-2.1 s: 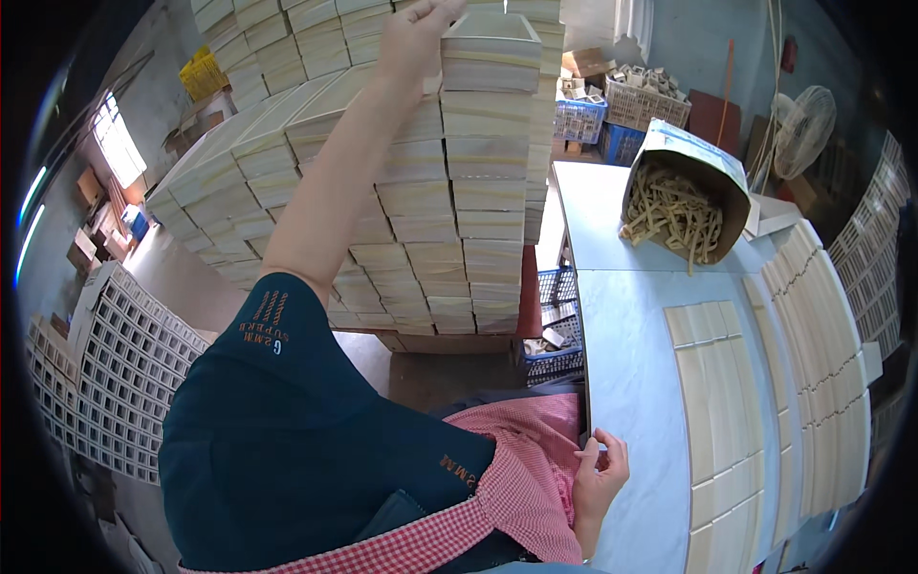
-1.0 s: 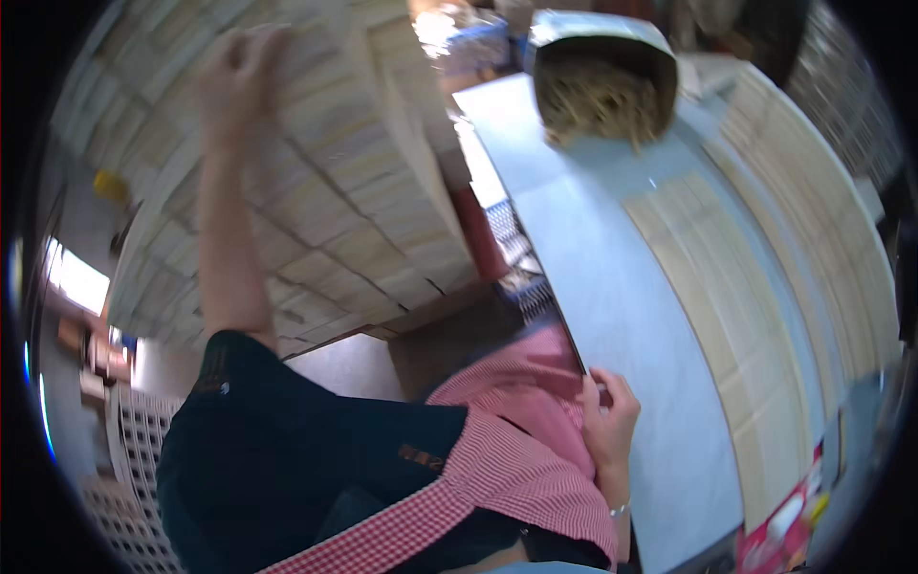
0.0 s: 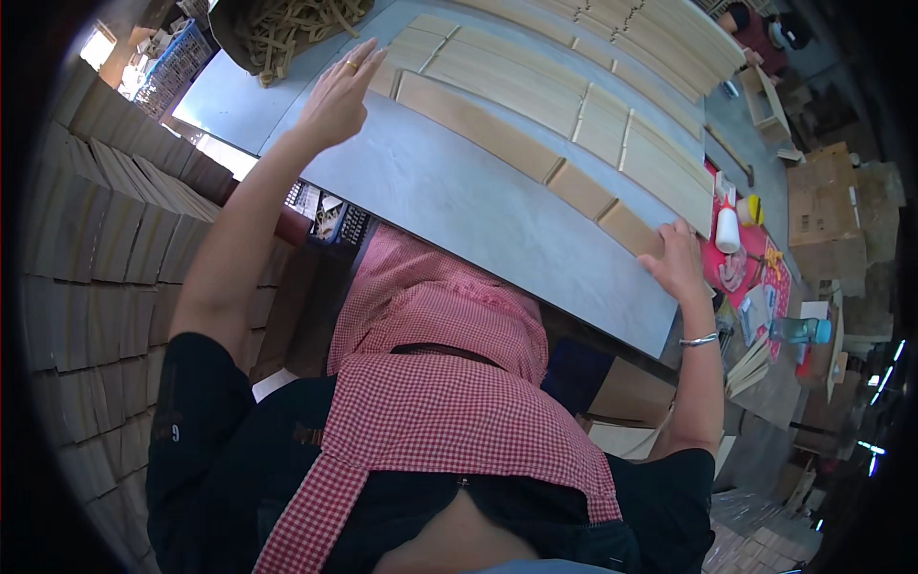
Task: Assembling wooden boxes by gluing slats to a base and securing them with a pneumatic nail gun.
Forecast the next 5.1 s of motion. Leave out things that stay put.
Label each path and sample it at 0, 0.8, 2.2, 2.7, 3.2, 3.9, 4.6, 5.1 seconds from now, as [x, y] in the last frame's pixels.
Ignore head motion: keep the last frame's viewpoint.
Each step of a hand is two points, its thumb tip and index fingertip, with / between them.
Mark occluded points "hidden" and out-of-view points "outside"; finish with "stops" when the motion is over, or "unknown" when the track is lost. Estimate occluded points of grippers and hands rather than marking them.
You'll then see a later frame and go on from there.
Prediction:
grooved wooden slat box frame: [528, 154] [524, 130] [480, 174] [493, 176] [482, 169] [452, 166] [483, 173] [502, 173]
tan rubber band: hidden hidden hidden hidden hidden [354, 34] [430, 110] [455, 140]
left hand: [370, 90]/[381, 59] [394, 123]/[395, 113] [421, 191]/[423, 125] [408, 193]/[424, 117] [422, 200]/[430, 122] [422, 208]/[434, 136] [411, 204]/[421, 124] [413, 198]/[422, 123]
right hand: [649, 248]/[659, 237] [609, 216]/[611, 208] [511, 214]/[531, 210] [407, 185]/[438, 184] [426, 207]/[408, 181] [363, 43]/[367, 39] [437, 110]/[440, 112] [413, 191]/[427, 190]

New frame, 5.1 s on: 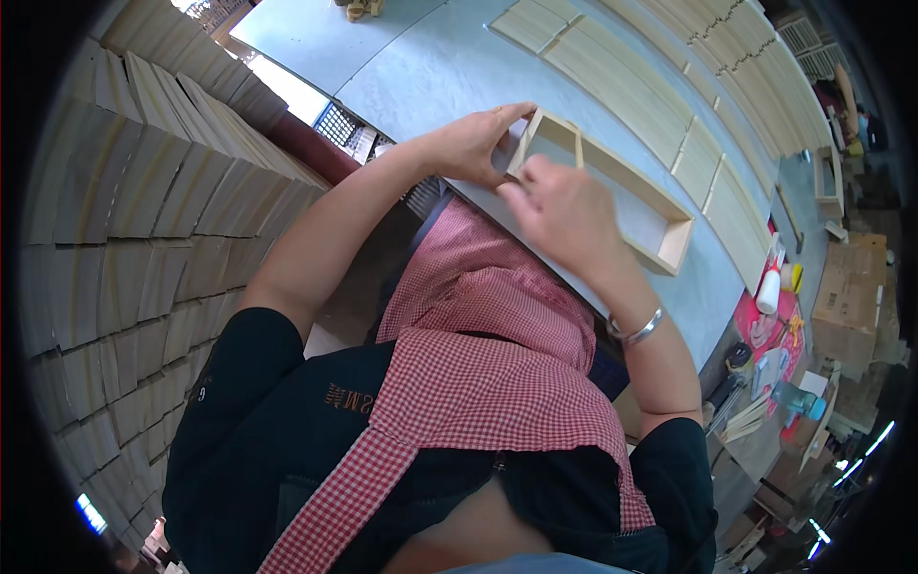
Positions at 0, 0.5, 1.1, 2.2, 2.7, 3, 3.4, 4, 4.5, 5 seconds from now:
grooved wooden slat box frame: [605, 189] [589, 189] [598, 189] [588, 194] [603, 194] [618, 209] [610, 201] [608, 201] [608, 201] [604, 176]
tan rubber band: [578, 148] [601, 251] [583, 216] [572, 223] [587, 222] [605, 235] [595, 226] hidden hidden [553, 187]
white glue bottle with red nozzle: [769, 290] [769, 290] [769, 290] [769, 290] [769, 290] [769, 290] [769, 290] [771, 293] [789, 295] [637, 235]
left hand: [506, 187]/[534, 110] [491, 183]/[519, 106] [508, 162]/[516, 116] [481, 143]/[486, 143] [494, 130]/[502, 125] [522, 126]/[520, 132] [515, 152]/[516, 144] [444, 129]/[451, 137] [481, 167]/[474, 155] [527, 180]/[528, 142]
right hand: [520, 188]/[534, 190] [683, 299]/[689, 281] [665, 263]/[687, 235] [656, 274]/[675, 240] [680, 283]/[691, 256] [722, 254]/[693, 265] [684, 279]/[667, 271] [767, 299]/[781, 303] [784, 303]/[784, 309] [646, 254]/[675, 228]

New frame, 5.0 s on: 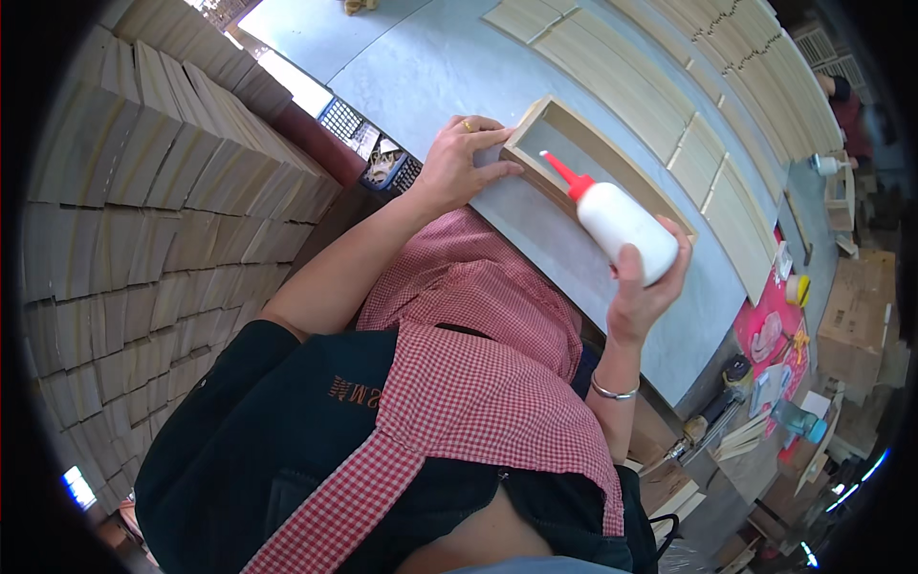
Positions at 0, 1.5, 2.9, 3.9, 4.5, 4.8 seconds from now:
grooved wooden slat box frame: [591, 166] [577, 168] [597, 190] stops
tan rubber band: [538, 178] [557, 200] [576, 213] [538, 185] [573, 214] [571, 213]
white glue bottle with red nozzle: [622, 227] [640, 188] [691, 352] [611, 260] [671, 342] [683, 362]
right hand: [628, 245]/[663, 220] [623, 202]/[672, 181] [675, 361]/[718, 358] [591, 274]/[648, 256] [653, 350]/[697, 347] [668, 369]/[706, 368]

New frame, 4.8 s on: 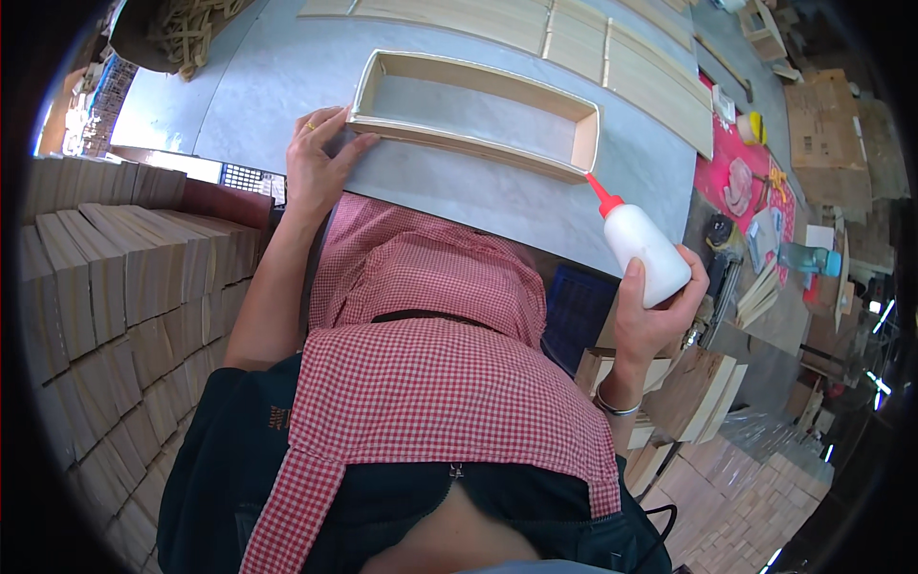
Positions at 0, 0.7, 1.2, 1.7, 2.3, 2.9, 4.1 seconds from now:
grooved wooden slat box frame: [476, 115] [465, 126] [442, 126] [424, 104] [460, 112] [447, 144] [435, 145]
tan rubber band: [466, 148] hidden hidden hidden hidden [371, 81] hidden
white glue bottle with red nozzle: [643, 251] [750, 156] hidden hidden [735, 150] stops
thin wooden base panel: hidden hidden hidden [625, 371] [683, 386] [466, 97] [448, 106]
left hand: [369, 140]/[357, 107] [349, 153]/[342, 121] [319, 143]/[309, 123] [320, 128]/[307, 117] [346, 135]/[331, 115] [366, 135]/[353, 108] [351, 129]/[348, 124]
right hand: [635, 264]/[678, 246] [742, 160]/[757, 178] [753, 210]/[755, 212] [640, 373]/[631, 396] [676, 392]/[681, 410] [561, 167]/[538, 85] [531, 152]/[511, 85]

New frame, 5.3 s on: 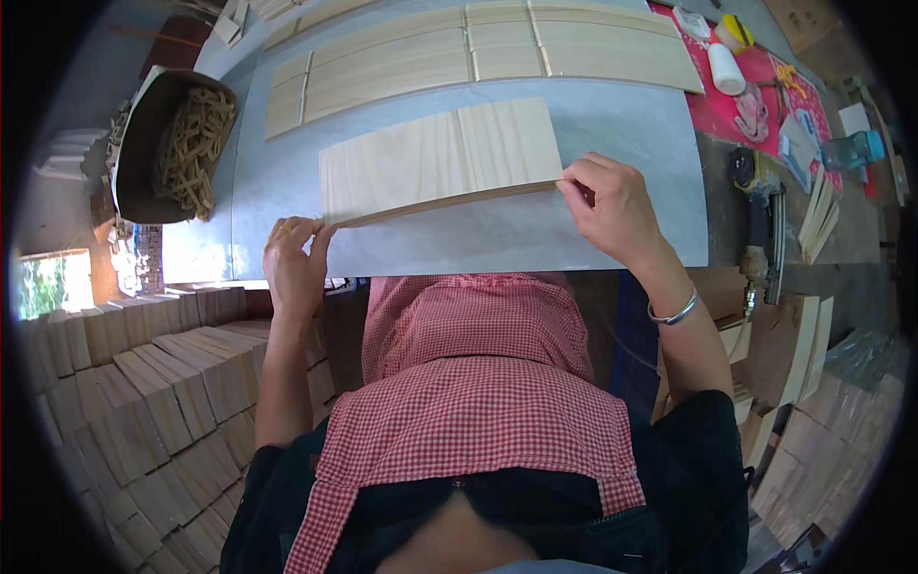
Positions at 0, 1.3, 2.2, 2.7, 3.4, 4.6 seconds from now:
grooved wooden slat box frame: [448, 202] [543, 142] hidden hidden hidden hidden
yellow pneumatic nail gun: [756, 204] [756, 204] [756, 204] [756, 204] [755, 194] [652, 189]
left hand: [330, 232]/[321, 227] [500, 200]/[480, 166] [502, 194]/[480, 165] [508, 185]/[478, 160] [513, 183]/[487, 157] [543, 173]/[525, 129]
right hand: [571, 186]/[574, 188] [543, 135]/[543, 133] [556, 187]/[555, 195] [544, 191]/[551, 189] [732, 191]/[762, 184] [644, 231]/[668, 225]

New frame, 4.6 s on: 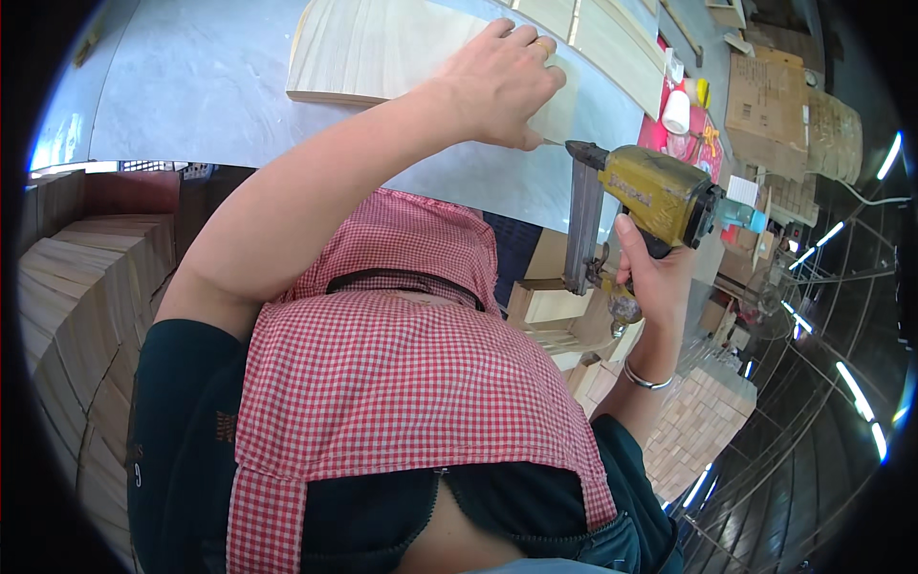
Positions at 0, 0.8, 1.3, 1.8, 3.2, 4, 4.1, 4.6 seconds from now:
grooved wooden slat box frame: hidden [338, 111] hidden hidden hidden [392, 80] [387, 83] [402, 87]
tan rubber band: [297, 36] [296, 43] [294, 48] [294, 51] hidden [393, 78] [388, 83] [403, 85]
thin wooden base panel: [423, 60] [423, 67] [424, 68] [425, 73] [489, 65] [495, 63] [485, 64] [495, 65]
yellow pneumatic nail gun: [645, 198] [655, 164] [652, 155] [659, 112] [635, 162] [589, 160] [563, 162] [557, 164]
left hand: [528, 122]/[535, 76] [530, 128]/[537, 82] [528, 130]/[534, 86] [526, 134]/[533, 90] [404, 92]/[424, 46] [398, 120]/[410, 44] [391, 122]/[405, 44] [402, 118]/[418, 34]
right hand: [620, 220]/[629, 219] [628, 181]/[637, 185] [628, 177]/[635, 185] [637, 134]/[641, 151] [610, 191]/[621, 189] [554, 212]/[580, 177] [529, 215]/[556, 173] [514, 219]/[544, 190]

